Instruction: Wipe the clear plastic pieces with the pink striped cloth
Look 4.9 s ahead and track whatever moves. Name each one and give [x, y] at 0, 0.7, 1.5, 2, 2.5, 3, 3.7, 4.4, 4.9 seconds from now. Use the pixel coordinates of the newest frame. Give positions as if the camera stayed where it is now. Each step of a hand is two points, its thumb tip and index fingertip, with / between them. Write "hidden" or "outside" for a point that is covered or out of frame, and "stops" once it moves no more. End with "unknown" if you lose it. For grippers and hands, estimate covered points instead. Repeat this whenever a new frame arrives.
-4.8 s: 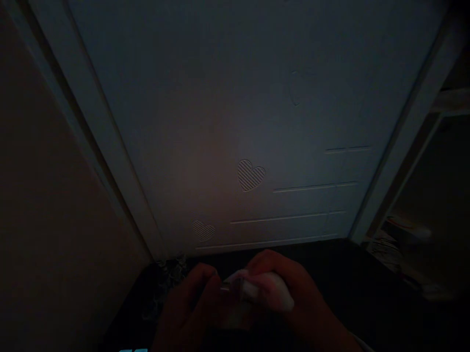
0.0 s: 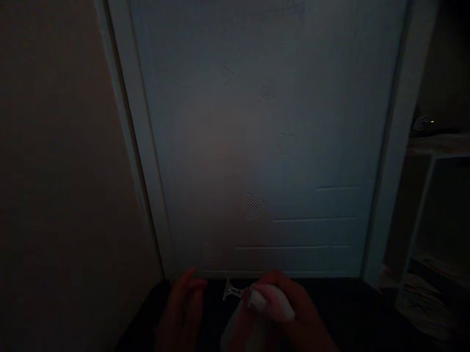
small clear stemmed cup: [242, 294] [252, 293] [244, 297] [246, 297] [241, 291] [244, 297] [243, 294] [240, 290] [241, 294]
pink and white striped cloth: [259, 313] [271, 303] [263, 312] [265, 309] [256, 305] [259, 309] [259, 307] [261, 306] [264, 306]
right hand: [256, 299]/[252, 298] [263, 294]/[259, 295] [251, 300]/[251, 300] [253, 296]/[254, 301] [259, 288]/[248, 280] [252, 300]/[253, 298] [251, 296]/[250, 296] [259, 288]/[247, 278] [258, 290]/[251, 273]

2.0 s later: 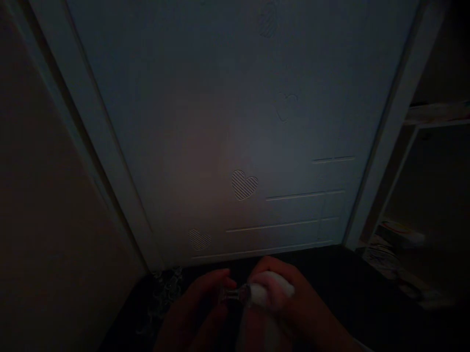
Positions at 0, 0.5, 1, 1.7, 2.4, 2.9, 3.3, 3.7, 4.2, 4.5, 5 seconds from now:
small clear stemmed cup: [239, 293] [233, 288] [236, 295] [235, 291] [231, 286] [233, 290] [235, 291] [230, 286] [228, 282] [235, 282] [238, 269]
pink and white striped cloth: [263, 305] [253, 303] [255, 305] [256, 305] [259, 303] [261, 302] [262, 302] [261, 304] [267, 308] [270, 298] [258, 278]
right hand: [247, 292]/[248, 295] [255, 282]/[240, 272] [246, 296]/[247, 292] [245, 293]/[244, 291] [254, 282]/[240, 270] [253, 282]/[243, 263] [251, 280]/[252, 291] [257, 281]/[247, 268] [258, 281]/[262, 288] [261, 248]/[265, 253] [267, 255]/[268, 263]

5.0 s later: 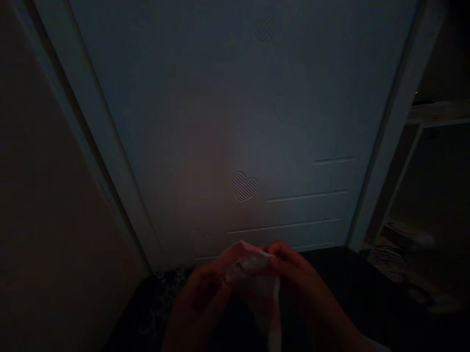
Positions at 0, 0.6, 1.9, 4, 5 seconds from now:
small clear stemmed cup: [239, 270] [247, 275] [242, 287] [248, 280] [250, 280]
pink and white striped cloth: [258, 280] [263, 274] [253, 292] [262, 295] [262, 295]
left hand: [232, 283]/[227, 277] [242, 303]/[243, 281] [243, 318]/[240, 291] [239, 292]/[236, 274] [242, 294]/[240, 278]
right hand: [268, 257]/[269, 264] [274, 263]/[270, 262] [249, 290]/[241, 270] [258, 274]/[254, 277] [265, 267]/[260, 281]

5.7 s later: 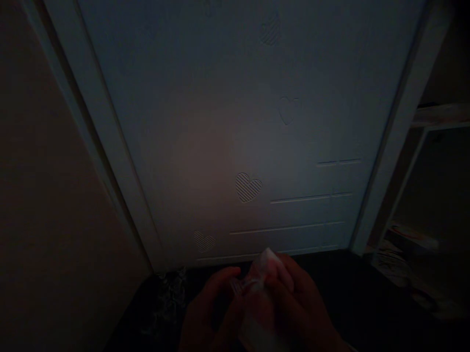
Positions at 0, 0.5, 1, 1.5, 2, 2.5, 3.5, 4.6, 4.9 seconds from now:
right hand: [260, 272]/[257, 285] [259, 283]/[256, 290] [260, 285]/[257, 293] [260, 280]/[257, 286] [260, 286]/[258, 294] [261, 282]/[256, 285] [260, 285]/[258, 290] [259, 282]/[257, 285] [262, 275]/[255, 287]

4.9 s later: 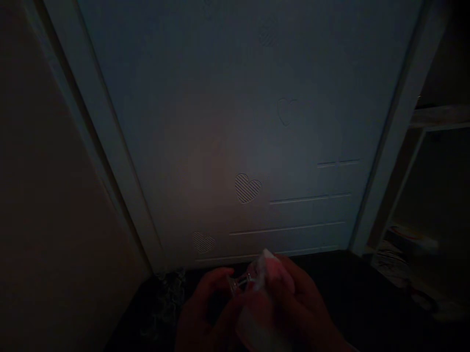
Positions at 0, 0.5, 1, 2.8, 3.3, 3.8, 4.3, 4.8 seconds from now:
small clear stemmed cup: [248, 281] [250, 282] [249, 288] [245, 287] [246, 278] [244, 272] [246, 269] [247, 272]
pink and white striped cloth: [263, 298] [264, 298] [261, 299] [258, 300] [261, 296] [259, 290] [256, 287] [258, 283]
left hand: [237, 292]/[233, 275] [242, 291]/[240, 304] [237, 285]/[238, 318] [225, 281]/[235, 301] [237, 289]/[231, 271] [228, 280]/[228, 268] [235, 285]/[232, 271] [240, 290]/[238, 277]
right hand: [262, 275]/[256, 287] [263, 276]/[259, 289] [259, 284]/[259, 293] [259, 286]/[254, 285] [262, 271]/[250, 270] [267, 259]/[251, 254] [264, 259]/[246, 264] [272, 256]/[253, 251]

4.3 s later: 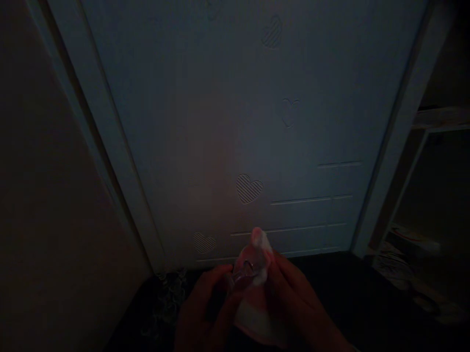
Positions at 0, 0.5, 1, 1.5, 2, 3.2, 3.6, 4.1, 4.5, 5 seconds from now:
small clear stemmed cup: [247, 270] [249, 273] [249, 283] [250, 292] [246, 289] [245, 284] [247, 280] [247, 282] [252, 274] [248, 285]
pink and white striped cloth: [257, 288] [259, 284] [260, 287] [267, 301] [265, 301] [261, 291] stops
left hand: [236, 286]/[234, 272] [241, 291]/[239, 278] [245, 300]/[246, 284] [250, 310]/[253, 281] [242, 305]/[245, 279] [240, 295]/[239, 279] [242, 293]/[242, 281] [244, 294]/[244, 281] [245, 292]/[246, 281] [249, 296]/[248, 285]
right hand: [265, 260]/[247, 265] [273, 257]/[254, 252] [268, 262]/[248, 252] [258, 269]/[258, 291] [253, 278]/[250, 281] [257, 269]/[260, 261] [260, 261]/[254, 260] [259, 263]/[256, 263] [268, 254]/[253, 253] [255, 273]/[255, 258]

